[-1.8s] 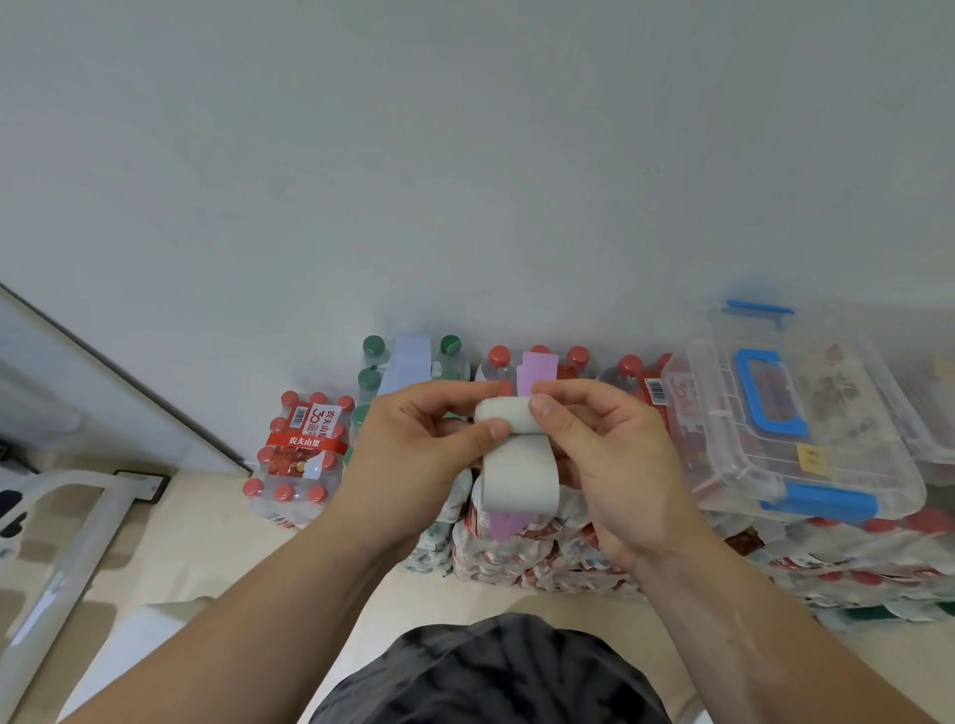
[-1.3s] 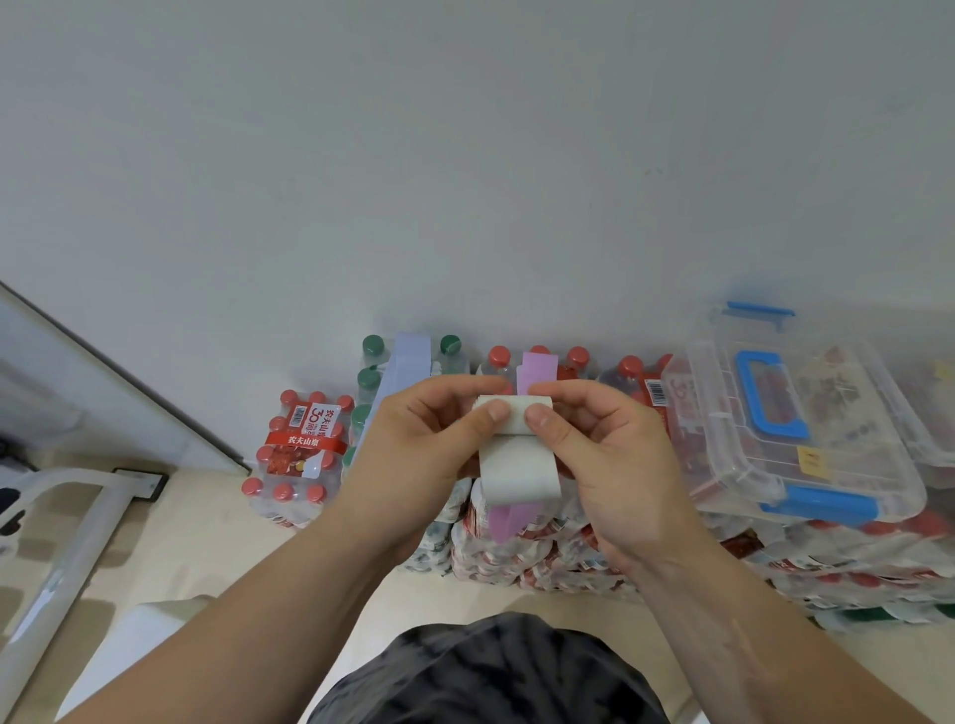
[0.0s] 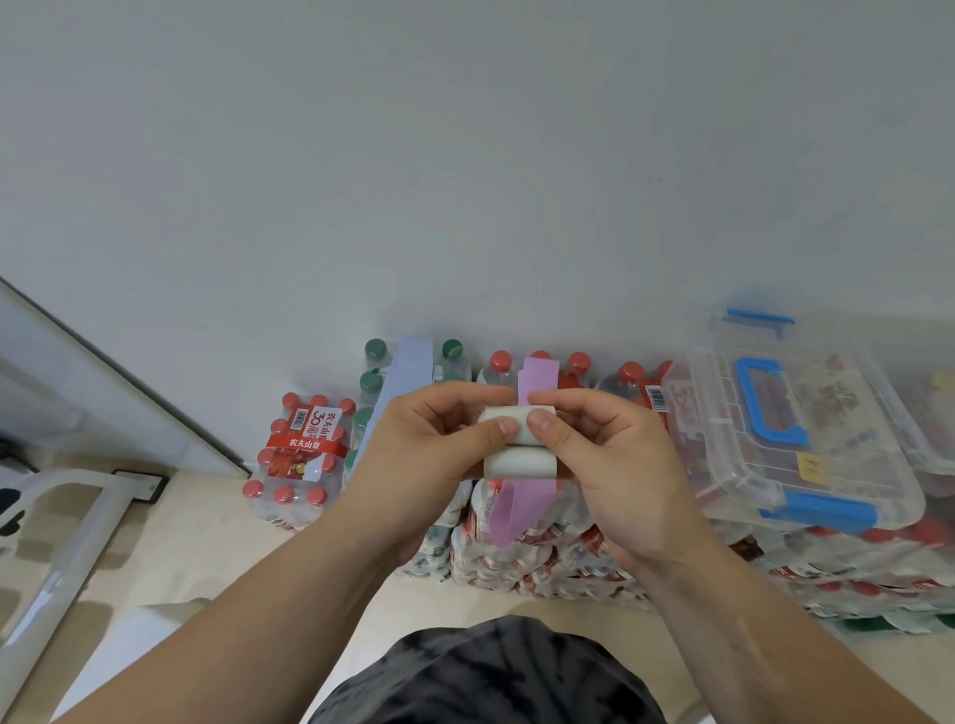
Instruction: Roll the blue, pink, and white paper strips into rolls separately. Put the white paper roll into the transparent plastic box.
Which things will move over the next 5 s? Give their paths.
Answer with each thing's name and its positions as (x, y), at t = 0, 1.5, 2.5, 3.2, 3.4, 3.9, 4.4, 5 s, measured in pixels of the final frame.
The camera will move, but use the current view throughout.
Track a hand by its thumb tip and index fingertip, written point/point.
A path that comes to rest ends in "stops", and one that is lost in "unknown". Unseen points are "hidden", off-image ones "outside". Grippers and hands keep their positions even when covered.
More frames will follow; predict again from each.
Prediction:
white paper strip: (519, 442) (658, 454) (755, 383) (828, 375) (901, 379) (927, 390) (917, 412) (912, 412)
left hand: (507, 421)/(513, 398) (644, 464)/(657, 433) (756, 415)/(768, 375) (834, 395)/(852, 360) (912, 400)/(949, 357) (937, 414)/(938, 397) (930, 429)/(922, 400) (926, 429)/(912, 398)
right hand: (536, 417)/(530, 399) (663, 469)/(661, 416) (747, 397)/(764, 367) (842, 382)/(839, 363) (907, 389)/(892, 372) outside (937, 481)/(951, 469) outside/(944, 457)

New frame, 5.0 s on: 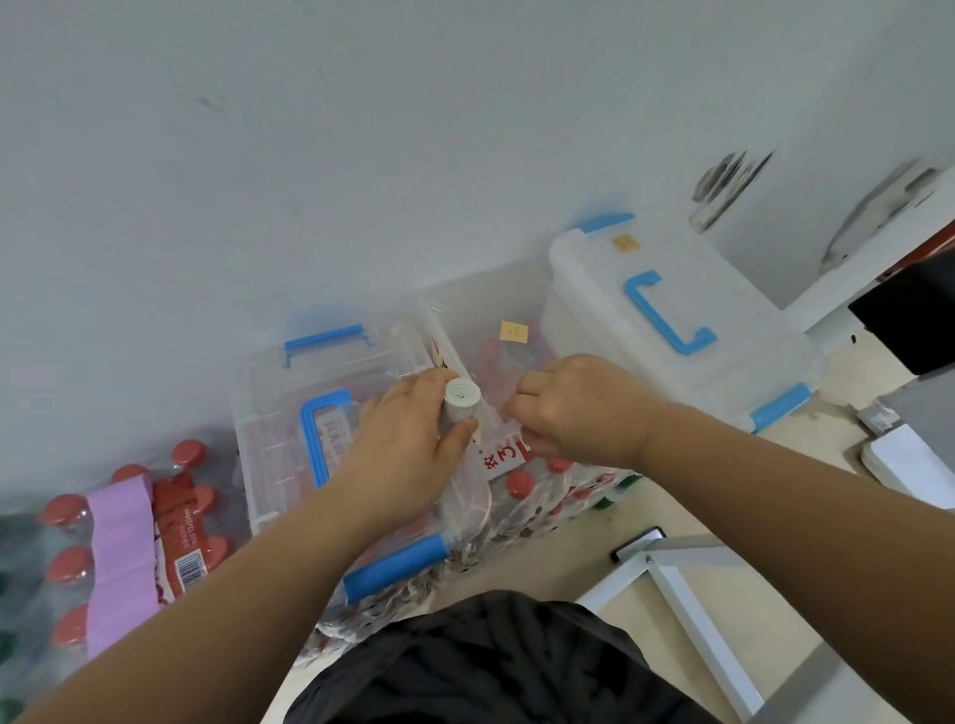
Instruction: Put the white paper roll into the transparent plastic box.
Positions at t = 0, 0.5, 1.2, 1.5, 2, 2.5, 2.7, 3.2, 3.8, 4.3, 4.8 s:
white paper strip: (461, 399) (464, 399) (459, 411) (458, 390) (479, 378) (477, 402) (476, 401) (485, 401) (495, 394) (510, 369) (497, 341)
clear lid with yellow sticker: (507, 340) (508, 342) (509, 338) (508, 326) (512, 317) (508, 309) (506, 299) (552, 205) (664, 226) (666, 297) (667, 298)
left hand: (472, 414)/(462, 381) (472, 415)/(460, 377) (470, 428)/(468, 386) (461, 410)/(472, 385) (488, 393)/(492, 373) (487, 415)/(485, 383) (485, 413)/(482, 388) (497, 415)/(490, 390) (507, 400)/(493, 386) (525, 381)/(521, 367) (511, 356)/(509, 338)
right hand: (526, 426)/(522, 412) (533, 421)/(536, 411) (531, 407)/(527, 407) (533, 384)/(521, 378) (548, 363)/(535, 350) (528, 344)/(525, 326) (541, 307)/(543, 313) (634, 159)/(623, 176) (813, 229)/(783, 227) (745, 299)/(785, 285) (549, 397)/(554, 377)

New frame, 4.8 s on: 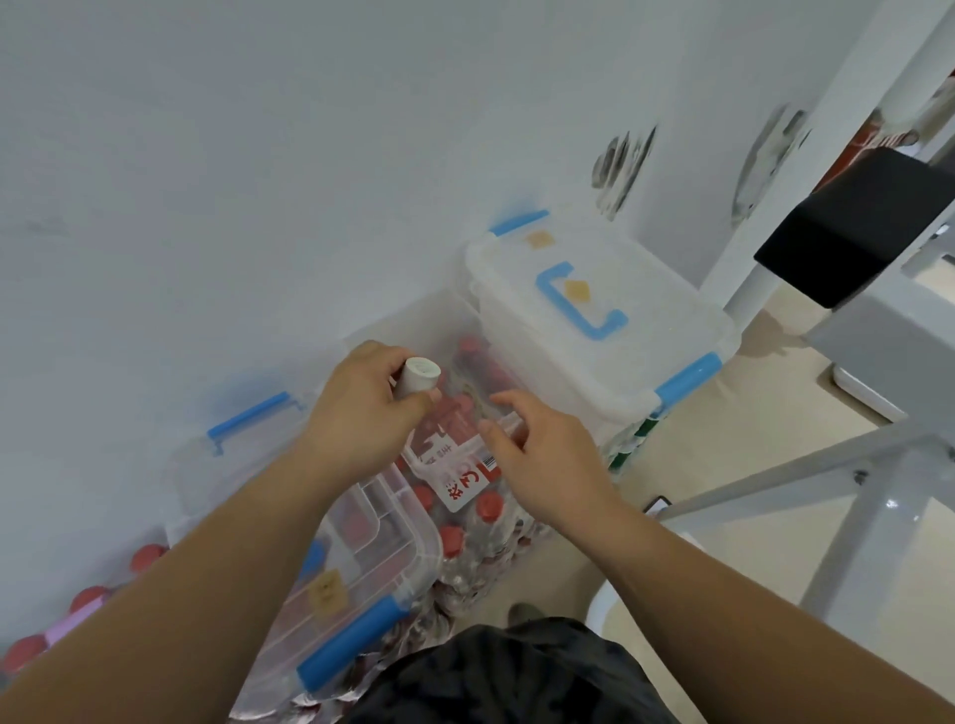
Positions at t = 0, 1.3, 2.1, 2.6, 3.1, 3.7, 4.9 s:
white paper strip: (419, 376) (508, 428) (510, 436) (518, 427) (517, 427) (505, 421) (500, 423)
transparent plastic box: (440, 388) (440, 394) (437, 397) (439, 397) (437, 396) (440, 385) (452, 407)
left hand: (437, 388)/(430, 371) (505, 427)/(526, 410) (504, 442)/(522, 429) (511, 443)/(504, 417) (497, 431)/(507, 420) (482, 411)/(498, 412) (529, 302)/(522, 294)
right hand: (482, 418)/(487, 395) (510, 447)/(523, 450) (513, 453)/(523, 454) (513, 453)/(523, 454) (514, 454)/(523, 453) (501, 426)/(511, 442) (589, 339)/(619, 294)

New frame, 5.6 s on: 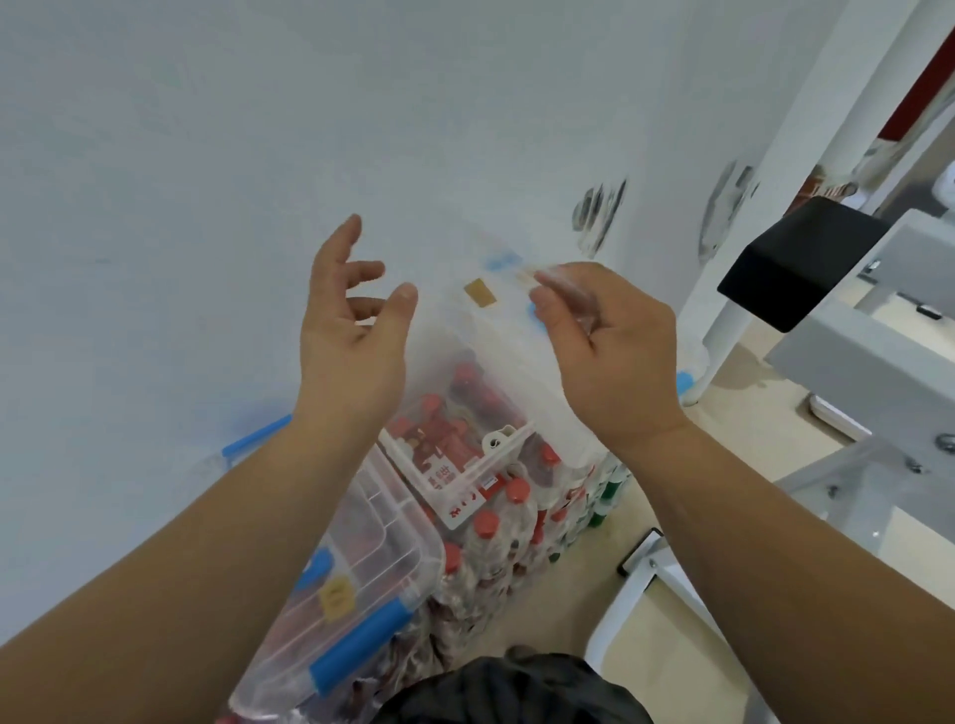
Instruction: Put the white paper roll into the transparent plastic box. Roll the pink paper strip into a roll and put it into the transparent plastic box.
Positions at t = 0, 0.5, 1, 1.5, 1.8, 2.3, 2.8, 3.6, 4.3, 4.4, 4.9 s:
clear lid with yellow sticker: (475, 296) (437, 394) (436, 396) (439, 398) (446, 397) (447, 396) (449, 395) (430, 411) stops
left hand: (397, 280)/(355, 216) (415, 429)/(391, 377) (456, 448)/(394, 377) (473, 458)/(451, 392) (480, 464)/(460, 361) (471, 455)/(467, 344) (471, 454)/(471, 343) (77, 564)/(65, 546) outside outside outside
right hand: (550, 288)/(542, 280) (488, 410)/(512, 388) (510, 437)/(531, 427) (511, 417)/(513, 436) (513, 418)/(521, 438) (477, 437)/(490, 393) (481, 438)/(494, 402) (154, 575)/(178, 512) (57, 709)/(77, 649) (77, 682)/(84, 631) (41, 698)/(54, 703)

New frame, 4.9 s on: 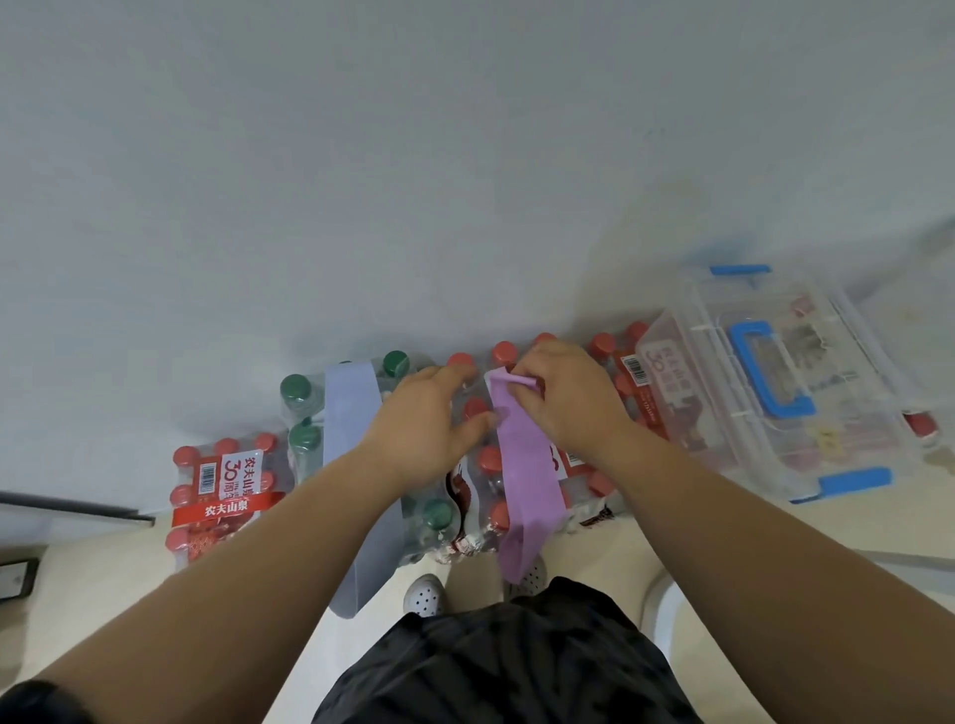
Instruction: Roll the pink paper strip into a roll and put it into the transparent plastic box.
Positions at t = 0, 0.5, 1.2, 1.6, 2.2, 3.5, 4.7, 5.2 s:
pink paper strip: (527, 470) (550, 510) outside outside outside outside outside outside
left hand: (501, 414)/(478, 371) (551, 435)/(562, 452) (644, 663)/(663, 670) outside outside outside outside outside
right hand: (517, 386)/(522, 395) (582, 437)/(571, 440) (658, 658)/(662, 660) outside outside outside outside outside

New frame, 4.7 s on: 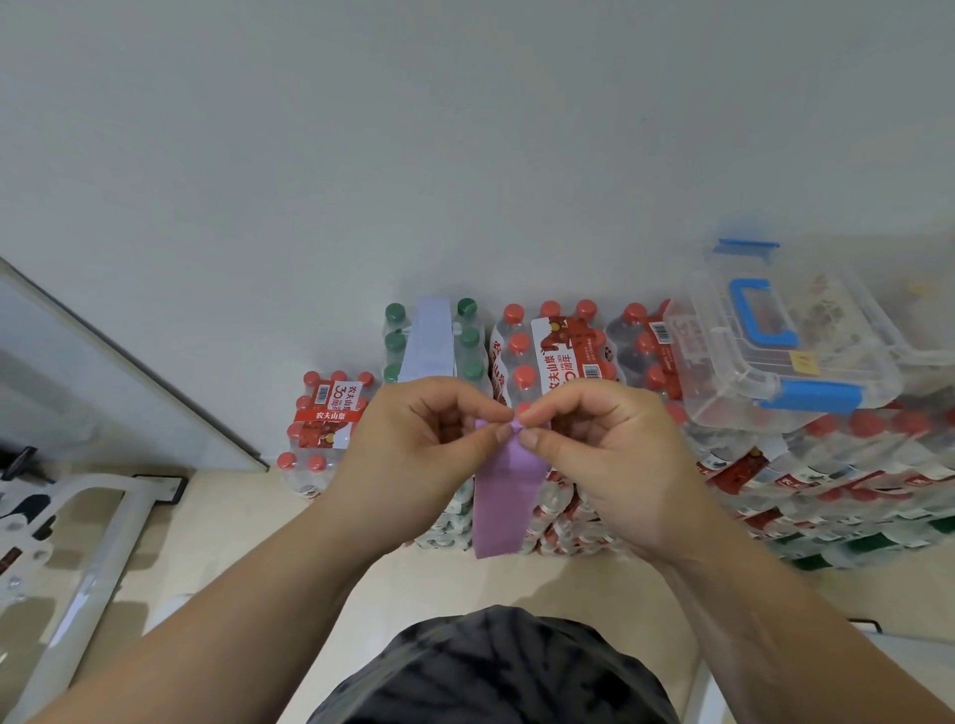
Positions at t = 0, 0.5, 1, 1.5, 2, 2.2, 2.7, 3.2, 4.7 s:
pink paper strip: (507, 487) (525, 470) (508, 477) (511, 484) (519, 470) (519, 470) (526, 458) (525, 470) (524, 456)
left hand: (505, 422)/(514, 417) (504, 414)/(511, 396) (505, 425)/(517, 414) (510, 421)/(513, 410) (517, 419)/(518, 407) (517, 411)/(517, 398) (521, 416)/(521, 397) (520, 417)/(517, 398) (515, 409)/(524, 391)
right hand: (525, 435)/(521, 421) (526, 424)/(526, 411) (531, 420)/(528, 406) (530, 420)/(529, 405) (534, 413)/(533, 403) (534, 413)/(536, 399) (540, 410)/(538, 389) (537, 412)/(533, 401) (546, 405)/(541, 392)

